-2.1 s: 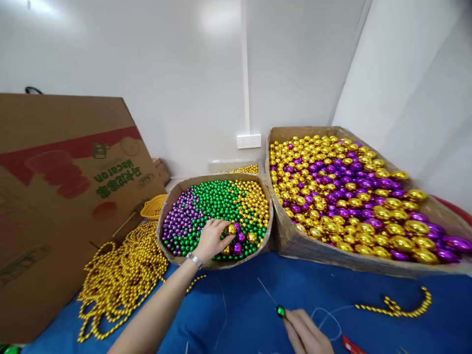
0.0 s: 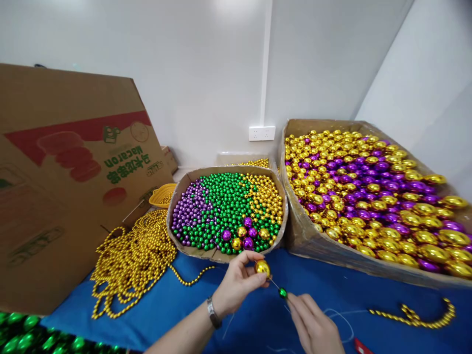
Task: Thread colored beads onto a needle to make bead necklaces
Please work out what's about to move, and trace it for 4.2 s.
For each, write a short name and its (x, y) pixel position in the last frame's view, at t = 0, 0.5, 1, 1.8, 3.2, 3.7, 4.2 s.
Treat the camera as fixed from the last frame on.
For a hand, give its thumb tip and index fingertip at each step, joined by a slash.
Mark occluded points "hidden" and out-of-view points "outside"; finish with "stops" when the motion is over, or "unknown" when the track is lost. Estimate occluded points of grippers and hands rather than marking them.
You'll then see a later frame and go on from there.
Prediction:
long threading needle: (274, 283) (264, 264) (262, 266) (259, 270) (264, 279) (257, 289) (245, 306)
small green bead: (282, 293) (281, 292) (281, 294) (281, 298) (315, 330) stops
medium gold bead: (262, 268) (273, 280) (272, 282) (271, 283) (305, 346) stops
left hand: (267, 277)/(263, 260) (257, 272)/(256, 254) (195, 221)/(199, 221) (248, 254)/(251, 249) unknown

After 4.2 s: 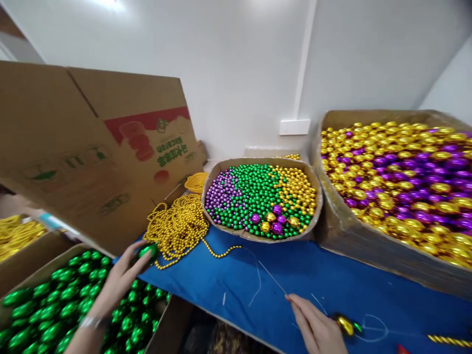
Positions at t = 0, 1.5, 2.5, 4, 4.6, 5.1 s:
long threading needle: (273, 278) (283, 292) (290, 298) hidden (297, 252) (290, 257)
large green bead: (147, 253) (262, 274) (269, 280) hidden (312, 276) (304, 279)
small gold bead: hidden hidden hidden hidden (287, 231) (280, 241)
left hand: (157, 248)/(159, 237) (267, 291)/(265, 256) (279, 302)/(272, 261) (286, 196)/(290, 197) (286, 230)/(290, 227) (278, 236)/(284, 236)
right hand: (295, 309)/(284, 295) (302, 310)/(290, 299) (307, 315)/(294, 302) unknown

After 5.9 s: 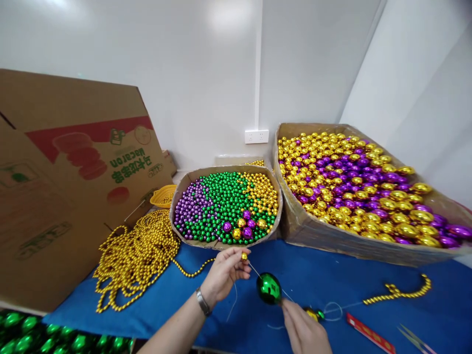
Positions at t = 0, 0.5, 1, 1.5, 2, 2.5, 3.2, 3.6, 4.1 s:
long threading needle: (254, 269) (281, 298) (263, 257) (258, 268) (258, 269) (263, 276) (265, 278) stops
large green bead: (269, 288) (270, 283) (281, 285) (292, 288) stops
small gold bead: (244, 257) (266, 277) hidden hidden hidden hidden hidden hidden hidden
medium purple bead: (227, 227) (227, 227) (229, 226) (234, 241) (238, 249) (245, 258) stops
left hand: (243, 251)/(248, 251) (258, 265)/(259, 269) (235, 228)/(237, 218) (242, 250)/(241, 232) (241, 249)/(244, 236) (253, 263)/(247, 244) (257, 269)/(249, 247) (258, 273)/(250, 249) (256, 273)/(249, 248)
right hand: (288, 313)/(278, 301) (284, 298)/(280, 280) (281, 280)/(272, 268) (280, 291)/(270, 282) (281, 295)/(272, 286) (280, 295)/(272, 286) (280, 295)/(272, 287) (280, 294)/(272, 287) (276, 292)/(269, 289)

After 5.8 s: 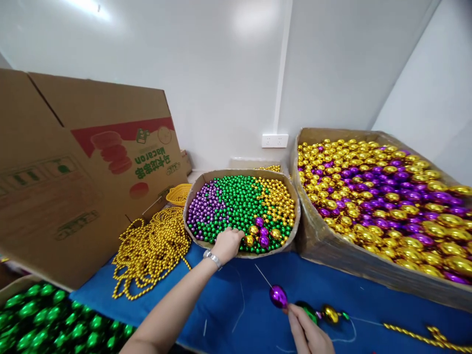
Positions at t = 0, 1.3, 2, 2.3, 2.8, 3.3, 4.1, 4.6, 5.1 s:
long threading needle: (264, 276) (293, 316) (282, 291) (271, 291) (252, 290) (255, 289) hidden hidden outside
large green bead: (306, 313) (306, 313) (306, 313) (305, 313) (298, 273) stops
medium purple bead: (278, 296) (283, 306) (286, 285) stops
small green bead: hidden (275, 299) (277, 304) (278, 307) (272, 310) (258, 301) hidden hidden (295, 304)
left hand: (242, 242)/(245, 240) (270, 288)/(272, 289) (275, 290)/(279, 291) (262, 282)/(265, 283) (245, 280)/(249, 282) (248, 288)/(252, 288) (259, 294)/(265, 290) (292, 305)/(303, 303) (263, 268)/(273, 260)
right hand: (291, 318)/(283, 305) (296, 323)/(289, 307) (291, 314)/(282, 293) (316, 313)/(305, 293) (275, 316)/(272, 305) (260, 306)/(259, 296) (275, 311)/(266, 304) (320, 326)/(303, 314) (374, 353)/(354, 338)

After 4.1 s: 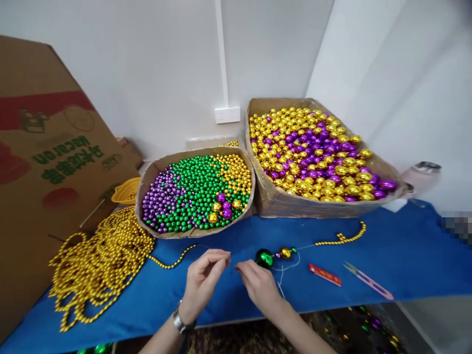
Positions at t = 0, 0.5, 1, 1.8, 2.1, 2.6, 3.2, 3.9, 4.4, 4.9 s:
long threading needle: hidden hidden (280, 298) (241, 253) (242, 254) (241, 259) (242, 263) (236, 253) (232, 246) (226, 247)
medium gold bead: (213, 217) (213, 217) (213, 217) (215, 232) (219, 238) (221, 245) (224, 251) (237, 255) (246, 258) (240, 259)
left hand: (225, 262)/(230, 256) (256, 258)/(264, 253) (227, 239)/(235, 229) (214, 228)/(217, 222) (225, 240)/(222, 228) (230, 249)/(223, 232) (234, 259)/(226, 235) (165, 204)/(168, 202) (175, 200)/(178, 196) (205, 229)/(211, 224)
right hand: (242, 269)/(235, 267) (272, 266)/(260, 263) (304, 270)/(293, 265) (267, 274)/(257, 264) (263, 274)/(256, 264) (258, 276)/(250, 269) (256, 276)/(247, 270) unknown

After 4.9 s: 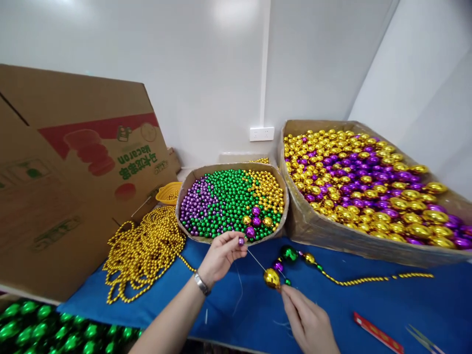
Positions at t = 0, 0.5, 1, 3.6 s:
medium gold bead: (271, 278) (274, 280) (274, 282) (294, 312)
small purple bead: (241, 241) (245, 245) (249, 247) (285, 319)
right hand: (287, 297)/(279, 288) (291, 302)/(281, 290) (291, 303)/(281, 291) (300, 310)/(287, 299)

